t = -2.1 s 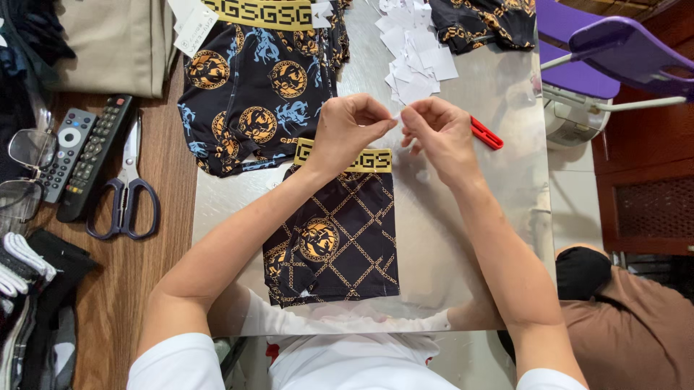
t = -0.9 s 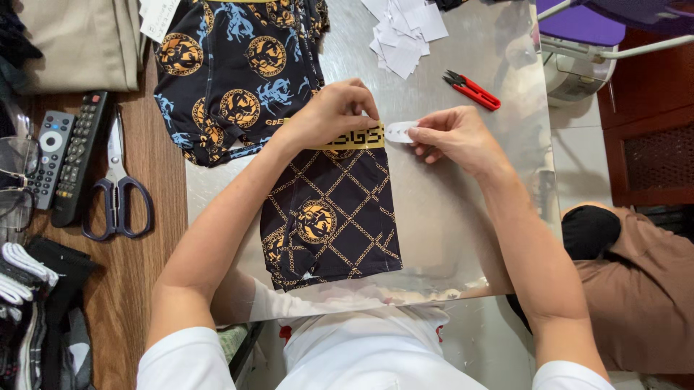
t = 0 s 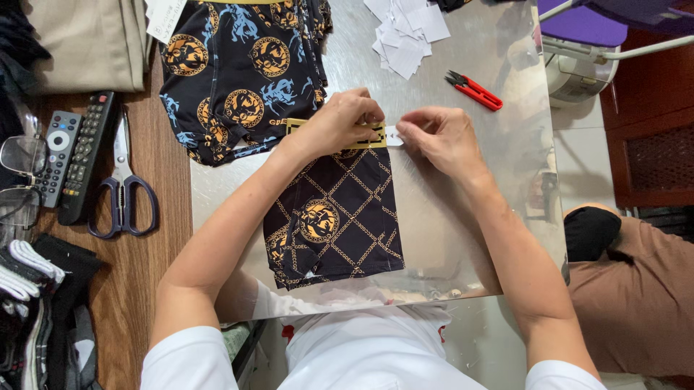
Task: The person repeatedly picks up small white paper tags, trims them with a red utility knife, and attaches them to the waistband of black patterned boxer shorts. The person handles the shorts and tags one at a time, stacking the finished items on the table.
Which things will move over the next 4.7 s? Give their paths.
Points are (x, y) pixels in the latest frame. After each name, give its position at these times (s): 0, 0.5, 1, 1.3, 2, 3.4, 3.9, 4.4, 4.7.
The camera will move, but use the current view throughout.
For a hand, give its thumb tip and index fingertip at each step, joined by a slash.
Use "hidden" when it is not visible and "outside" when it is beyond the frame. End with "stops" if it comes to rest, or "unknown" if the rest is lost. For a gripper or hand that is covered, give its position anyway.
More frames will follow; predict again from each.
black chain-patterned boxer shorts with gold waistband: (336, 204) (336, 209) (300, 202) (230, 90) (228, 78) stops
small white paper tag: (395, 135) (397, 138) (382, 139) (293, 2) stops
small white paper tag: hidden hidden hidden hidden hidden (394, 98) (397, 107) outside (401, 74)
left hand: (375, 133)/(379, 118) (379, 137)/(375, 121) (239, 165)/(244, 152) (196, 20)/(177, 2) (352, 126)/(351, 99) (383, 95)/(388, 94) (384, 101)/(387, 93) outside (383, 71)/(392, 60)
right hand: (401, 126)/(403, 122) (390, 145)/(395, 135) (366, 153)/(372, 143) (274, 13)/(276, 12) (417, 27)/(430, 16) (405, 95)/(398, 92) (412, 104)/(401, 92) (401, 282)/(391, 286) (431, 69)/(426, 49)

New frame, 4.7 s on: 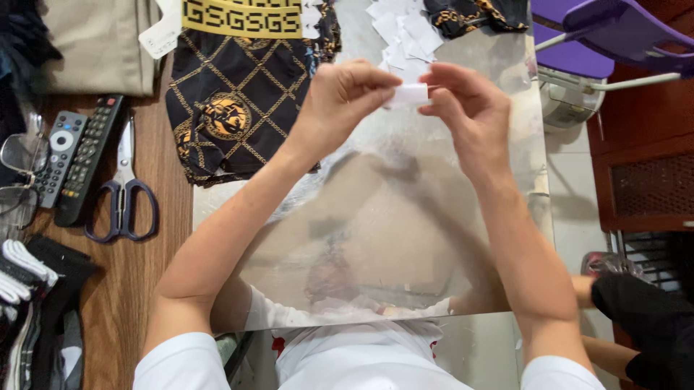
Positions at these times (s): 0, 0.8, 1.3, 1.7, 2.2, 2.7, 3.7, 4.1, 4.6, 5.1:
small white paper tag: (408, 95) (399, 111) (406, 106) (403, 110) (408, 108) (410, 100) (384, 69) (378, 71) (373, 72) (366, 61)
red thread snips: (487, 120) (487, 120) (487, 120) (487, 120) (487, 120) (487, 120) (450, 86) (447, 136) (432, 120) (393, 99)
left hand: (390, 92)/(400, 82) (392, 104)/(393, 102) (394, 108)/(394, 107) (398, 113)/(398, 110) (400, 110)/(405, 104) (405, 90)/(414, 101) (380, 81)/(388, 59) (371, 74)/(375, 64) (369, 78)/(372, 75) (358, 65)/(360, 64)
right hand: (437, 93)/(433, 74) (414, 103)/(414, 93) (410, 108)/(412, 90) (412, 112)/(412, 91) (416, 108)/(413, 104) (411, 110)/(414, 106) (451, 107)/(429, 97) (454, 148)/(439, 133) (446, 122)/(420, 125) (402, 104)/(379, 114)

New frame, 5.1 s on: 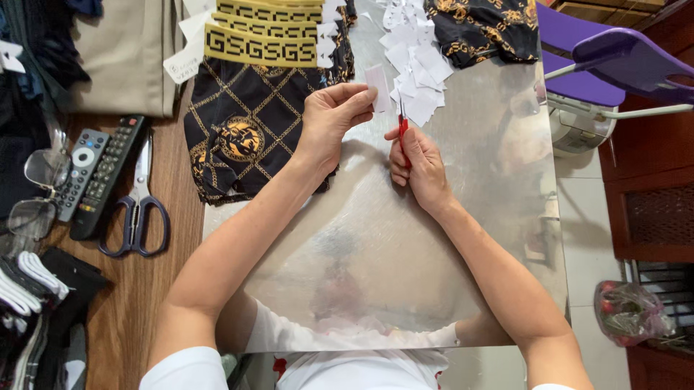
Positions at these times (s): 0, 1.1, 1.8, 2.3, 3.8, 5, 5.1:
small white paper tag: (377, 89) (389, 100) (393, 107) (396, 111) (388, 101) (394, 110) (394, 110)
left hand: (370, 93)/(372, 92) (379, 105)/(384, 104) (385, 112)/(390, 111) (388, 115)/(392, 116) (381, 104)/(385, 105) (387, 112)/(392, 114) (388, 114)/(391, 114)

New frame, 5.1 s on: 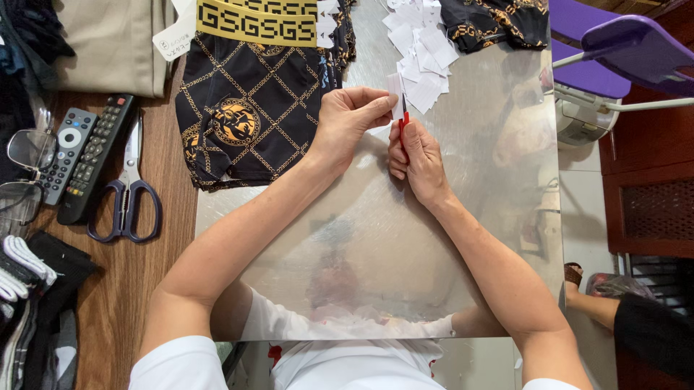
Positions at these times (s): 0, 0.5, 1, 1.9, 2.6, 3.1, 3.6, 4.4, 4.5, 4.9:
small white paper tag: (396, 95) (398, 98) (382, 87) (368, 53) (387, 76) (400, 91) (413, 127) (393, 100) stops
red thread snips: (404, 119) (406, 117) (410, 121) (406, 141) (543, 253) (474, 245) (466, 108) (401, 118) stops
left hand: (390, 99)/(393, 100) (392, 102)/(395, 104) (376, 79)/(378, 80) (363, 47)/(366, 49) unknown
right hand: (414, 124)/(392, 140) (415, 124)/(394, 140) (425, 117)/(397, 127) (411, 154)/(400, 124) (535, 267)/(529, 241) (480, 250)/(461, 248) (434, 110)/(431, 115) (411, 116)/(382, 121) stops

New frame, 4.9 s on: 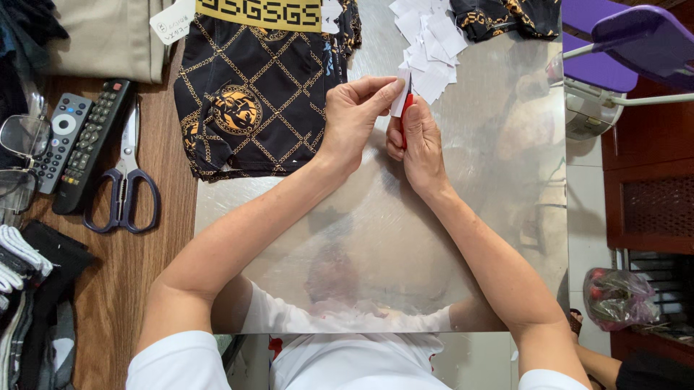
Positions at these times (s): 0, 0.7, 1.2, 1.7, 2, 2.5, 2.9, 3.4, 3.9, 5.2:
small white paper tag: (400, 93) (396, 93) (390, 102) (383, 108) (370, 80) (363, 38) (373, 46) (410, 103) (392, 75) (391, 79)
red thread snips: (408, 106) (409, 102) (408, 105) (404, 110) (420, 109) (351, 147) (381, 177) (462, 102) (435, 109) (417, 106)
left hand: (397, 84)/(403, 83) (396, 83)/(401, 82) (394, 89)/(399, 89) (390, 98)/(392, 101) (375, 70)/(378, 69) (358, 32)/(365, 33) (375, 52)/(374, 36) (408, 107)/(410, 107) (397, 84)/(404, 82) (397, 84)/(402, 85)
right hand: (417, 107)/(391, 115) (421, 105)/(397, 119) (421, 107)/(397, 123) (416, 112)/(396, 129) (427, 102)/(404, 119) (356, 164)/(352, 155) (396, 185)/(376, 181) (430, 101)/(429, 108) (454, 94)/(416, 109) (431, 105)/(407, 130)

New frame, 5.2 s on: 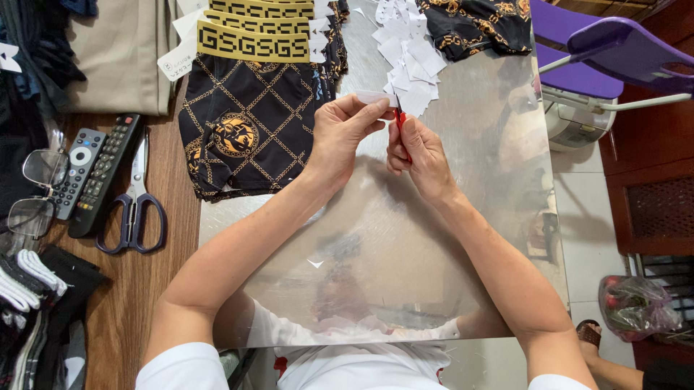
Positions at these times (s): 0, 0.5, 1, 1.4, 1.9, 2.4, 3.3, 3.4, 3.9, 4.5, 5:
small white paper tag: (375, 99) (375, 97) (378, 102) (341, 62) (359, 69) (393, 106) (383, 93) (384, 93) (384, 96) (378, 111) (378, 116)
red thread snips: (401, 121) (404, 120) (403, 120) (401, 115) (417, 123) (446, 106) (393, 121) (394, 121) (392, 119) (392, 132) (392, 133)
left hand: (381, 103)/(386, 104) (381, 102)/(386, 106) (384, 109)/(387, 113) (352, 69)/(358, 76) (366, 77)/(372, 78) (389, 115)/(394, 97) (375, 94)/(382, 94) (376, 95)/(383, 95) (377, 95)/(383, 97) (373, 105)/(375, 108) (375, 109)/(377, 111)
right hand: (414, 120)/(395, 144) (418, 118)/(403, 143) (417, 119)/(407, 146) (408, 121)/(398, 116) (423, 108)/(407, 128) (407, 118)/(427, 127) (407, 122)/(388, 139) (407, 122)/(388, 139) (402, 123)/(391, 141) (403, 127)/(390, 148) (403, 128)/(391, 150)

